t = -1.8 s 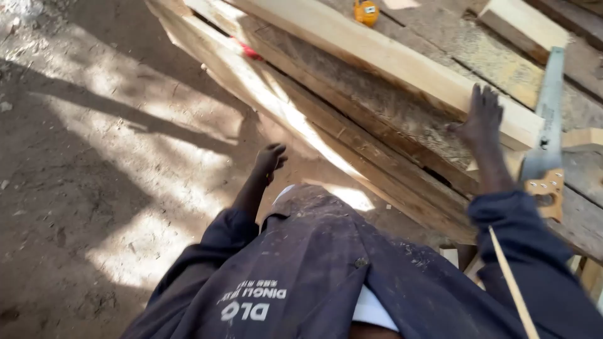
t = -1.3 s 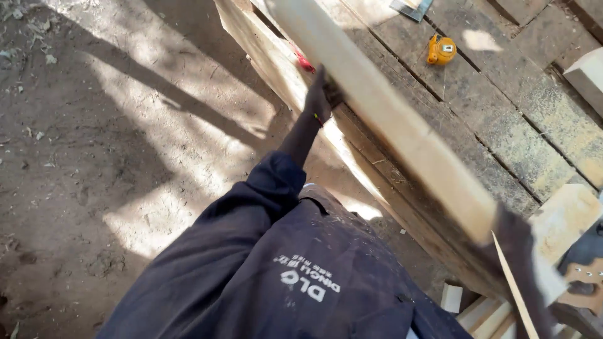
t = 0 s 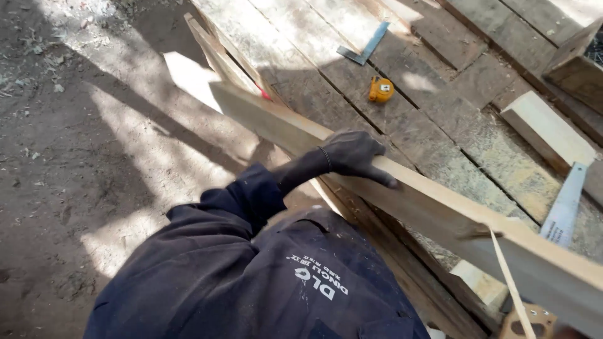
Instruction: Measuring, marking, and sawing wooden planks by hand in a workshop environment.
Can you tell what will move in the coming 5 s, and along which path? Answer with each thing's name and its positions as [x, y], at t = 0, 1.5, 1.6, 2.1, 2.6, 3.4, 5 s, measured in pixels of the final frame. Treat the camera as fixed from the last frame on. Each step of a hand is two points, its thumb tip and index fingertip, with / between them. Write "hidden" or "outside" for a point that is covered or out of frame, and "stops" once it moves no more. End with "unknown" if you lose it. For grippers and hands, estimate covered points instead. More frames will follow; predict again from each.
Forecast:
long pale wooden plank: [396, 188] [363, 126] stops
orange tape measure: [381, 90] [435, 168] [417, 181] [395, 194] [485, 261] [373, 137] [536, 287]
left hand: [396, 186]/[374, 163] [454, 164]/[456, 160] [421, 164]/[420, 160] [367, 141]/[377, 130] [275, 18]/[273, 12] [281, 28]/[272, 30] [523, 266]/[529, 285]

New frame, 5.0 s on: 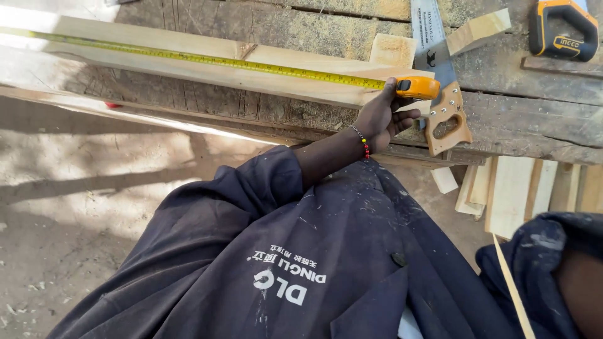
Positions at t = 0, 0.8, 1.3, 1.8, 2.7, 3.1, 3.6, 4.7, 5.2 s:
orange tape measure: [416, 89] [440, 99] [442, 96] [448, 102] [445, 98] [459, 104] [458, 105] [444, 103] [426, 91]
silver pen: hidden hidden [464, 94] [470, 102] [480, 102] [429, 88] [429, 90] [458, 99] [434, 103]
left hand: [392, 79]/[411, 91] [419, 89]/[435, 103] [419, 87]/[440, 107] [399, 137]/[401, 134] [409, 162]/[427, 109] [399, 154]/[418, 123] [400, 144]/[420, 123] [398, 164]/[428, 115] [372, 96]/[376, 100]

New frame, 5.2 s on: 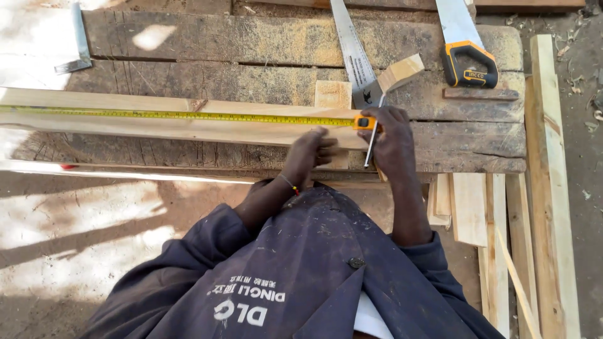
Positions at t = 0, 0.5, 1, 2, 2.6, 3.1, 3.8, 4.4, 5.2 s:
orange tape measure: [366, 122] [271, 132] [241, 121] [193, 60] stops
metal try square: [80, 49] [80, 49] [80, 49] [78, 47] [198, 51] [313, 131] [326, 127] stops
silver pen: [374, 132] [282, 138] [281, 140] [267, 171] [295, 146] [344, 157] [365, 170] [371, 131] [375, 143]
left hand: [321, 130]/[327, 133] [229, 118]/[246, 115] [200, 99]/[216, 99] [115, 68]/[113, 65] [232, 101]/[231, 95] [312, 167]/[318, 136] [314, 162]/[335, 133] [311, 162]/[336, 132] [310, 158]/[331, 136]
right hand: [358, 133]/[363, 114] [262, 139]/[265, 118] [263, 137]/[268, 121] [250, 157]/[258, 147] [276, 144]/[267, 147] [328, 157]/[321, 159] [368, 156]/[347, 160] [366, 121]/[361, 118] [360, 131]/[357, 132]

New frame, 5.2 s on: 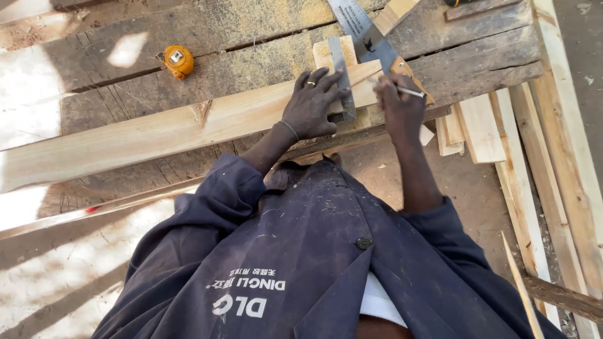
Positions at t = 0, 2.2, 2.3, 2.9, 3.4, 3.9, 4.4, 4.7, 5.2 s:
long pale wooden plank: [146, 137] [151, 133] [148, 135] [135, 145] [127, 146] [154, 137] [161, 134] [152, 135] [155, 131]
metal try square: [342, 85] [270, 28] stops
small wedge-shaped wood offcut: [396, 13] [396, 13] [396, 13] [396, 13] [396, 13] [396, 13] [396, 13] [396, 13] outside
left hand: [331, 125]/[346, 96] [119, 128]/[122, 151] [104, 137]/[124, 147] [91, 175]/[107, 141] [114, 144]/[121, 145] [361, 93]/[331, 46] [364, 93]/[333, 77] [364, 91]/[334, 76] [365, 85]/[337, 78]

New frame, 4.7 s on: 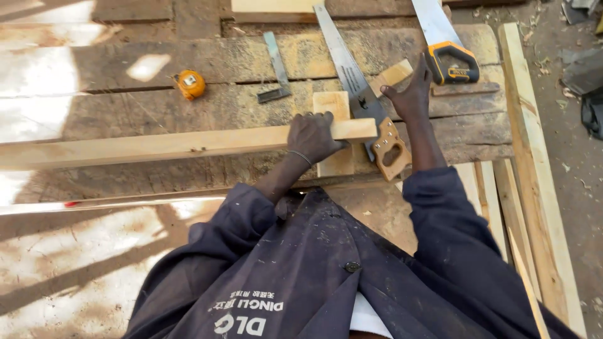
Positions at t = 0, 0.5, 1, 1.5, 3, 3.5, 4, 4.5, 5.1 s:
long pale wooden plank: [151, 147] [155, 144] [163, 149] [154, 149] [146, 158] [146, 153] [152, 144] [148, 139] [144, 141]
hand saw with wooden handle: [361, 94] [361, 94] [360, 102] [420, 125] [365, 237] [362, 279] [347, 158] [345, 169] [346, 164]
small wedge-shaped wood offcut: [391, 77] [440, 72] hidden hidden hidden hidden hidden hidden hidden
left hand: [352, 145]/[328, 126] [354, 140]/[330, 129] [350, 145]/[330, 129] [348, 143]/[330, 127] [343, 117]/[321, 120] [345, 115]/[322, 120] [330, 137]/[326, 98] [331, 132]/[319, 110] [332, 135]/[322, 114]
right hand: [383, 88]/[420, 60] [460, 67]/[465, 73] [397, 162]/[414, 163] [449, 163]/[482, 147] [375, 278]/[378, 252] [377, 312]/[382, 281] [363, 201]/[370, 177] [359, 212]/[366, 188] [364, 209]/[369, 187]

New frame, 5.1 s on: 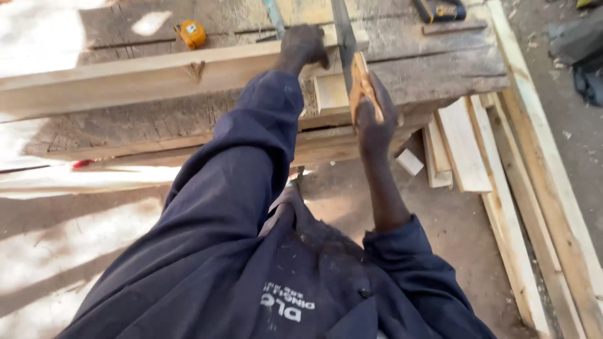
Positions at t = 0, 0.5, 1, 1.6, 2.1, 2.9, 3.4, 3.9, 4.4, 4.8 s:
long pale wooden plank: [151, 79] [157, 75] [159, 86] [158, 80] [162, 89] stops
hand saw with wooden handle: [348, 45] [351, 43] [348, 62] [345, 56] [347, 79] [346, 56] [346, 41] [345, 45] [350, 77] [356, 116]
right hand: [368, 108]/[372, 85] [364, 99]/[367, 80] [369, 127]/[375, 107] [370, 124]/[370, 104] [371, 142]/[377, 124] [369, 114]/[372, 95] [367, 83]/[369, 60] [367, 94]/[370, 75] [375, 133]/[376, 118] [386, 193]/[393, 170]

